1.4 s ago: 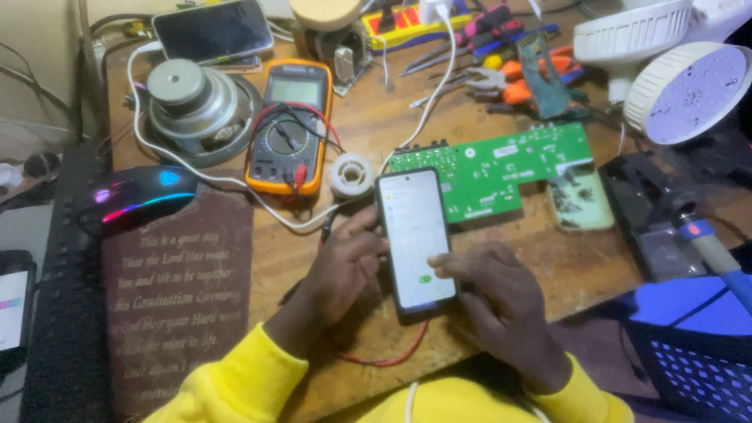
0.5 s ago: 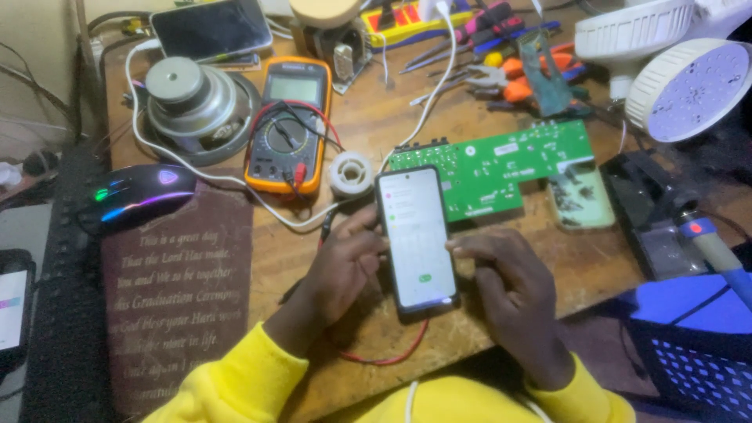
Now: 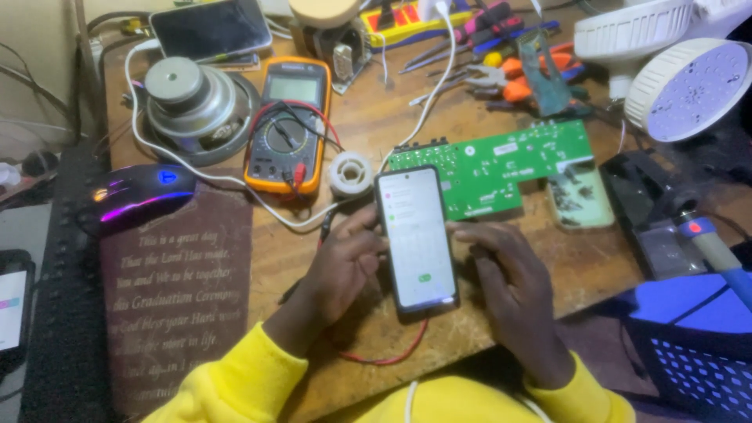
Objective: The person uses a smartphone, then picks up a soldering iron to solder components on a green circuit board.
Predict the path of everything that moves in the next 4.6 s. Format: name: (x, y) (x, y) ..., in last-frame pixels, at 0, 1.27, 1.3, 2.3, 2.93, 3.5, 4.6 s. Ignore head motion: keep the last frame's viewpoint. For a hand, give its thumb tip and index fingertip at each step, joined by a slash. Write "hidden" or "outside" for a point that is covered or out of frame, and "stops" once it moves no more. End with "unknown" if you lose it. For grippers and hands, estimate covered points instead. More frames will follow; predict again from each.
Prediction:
left hand: (390, 237)/(409, 198) (391, 238)/(410, 200) (391, 238)/(410, 201) (390, 240)/(407, 203) (393, 251)/(411, 221) (390, 242)/(406, 206) (384, 234)/(395, 199)
right hand: (480, 250)/(459, 237) (455, 282)/(431, 267) (456, 281)/(431, 266) (490, 243)/(476, 244) (466, 252)/(448, 234) (456, 270)/(448, 279) (476, 253)/(456, 257)

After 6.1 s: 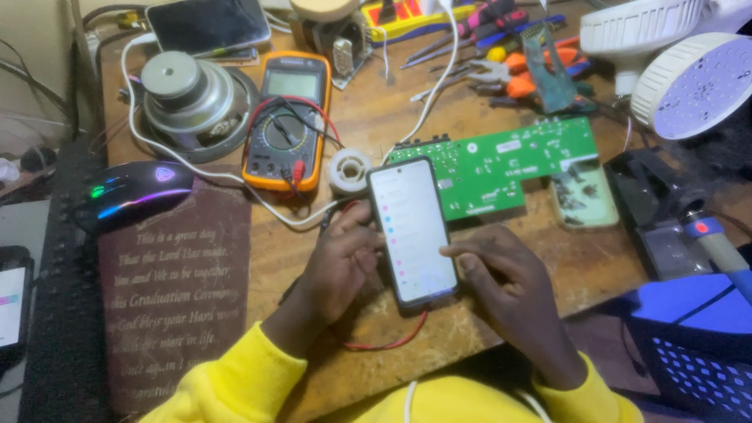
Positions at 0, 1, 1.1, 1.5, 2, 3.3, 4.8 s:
right hand: (465, 255)/(445, 249) (465, 254)/(445, 248) (466, 254)/(445, 248) (465, 253)/(447, 248) (466, 253)/(446, 244) (464, 257)/(449, 265) (464, 257)/(446, 252)

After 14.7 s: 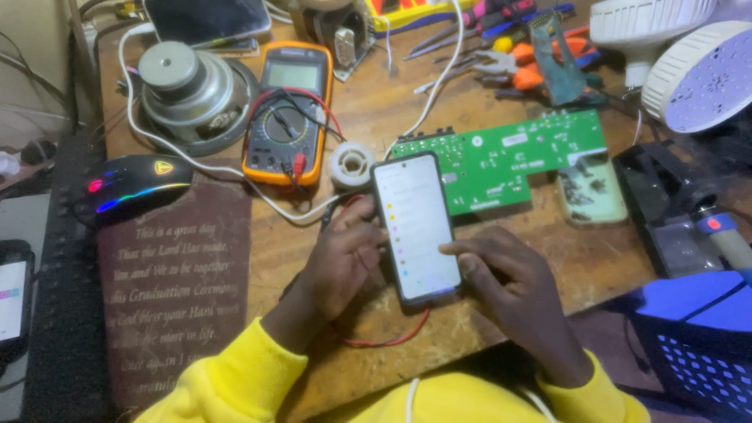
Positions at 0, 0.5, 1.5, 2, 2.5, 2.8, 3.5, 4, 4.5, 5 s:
right hand: (465, 257)/(446, 251) (465, 258)/(446, 255) (468, 252)/(451, 242) (478, 247)/(459, 251) (479, 247)/(461, 252) (479, 249)/(463, 251) (480, 257)/(466, 260) (481, 255)/(467, 261) (466, 293)/(445, 291) (459, 280)/(438, 271)

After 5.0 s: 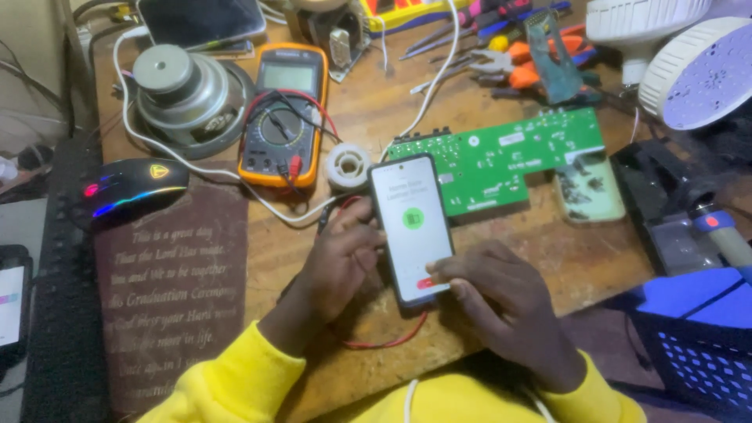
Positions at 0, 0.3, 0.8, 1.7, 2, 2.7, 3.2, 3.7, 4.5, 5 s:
black smartphone with lit screen: (414, 231) (416, 232) (425, 250) (425, 258) (426, 258) (426, 259) (392, 255) (353, 272) (344, 275) (344, 275)
white solder wire spool: (347, 165) (347, 165) (347, 165) (347, 165) (347, 165) (347, 165) (347, 165) (347, 165) (345, 168) (328, 151)
blue-handled soldering iron: (729, 243) (729, 243) (729, 243) (729, 243) (729, 243) (729, 243) (729, 243) (729, 243) outside outside
left hand: (389, 232)/(405, 197) (388, 231)/(407, 198) (395, 228)/(418, 208) (397, 229)/(423, 216) (398, 230)/(422, 215) (398, 229)/(422, 214) (365, 212)/(375, 224) (308, 220)/(306, 204) (356, 187)/(353, 142) (335, 158)/(339, 119)
right hand: (457, 281)/(436, 273) (500, 240)/(475, 248) (495, 236)/(478, 216) (498, 233)/(475, 217) (497, 233)/(475, 217) (499, 235)/(475, 215) (494, 237)/(480, 213) (523, 247)/(498, 241) outside outside

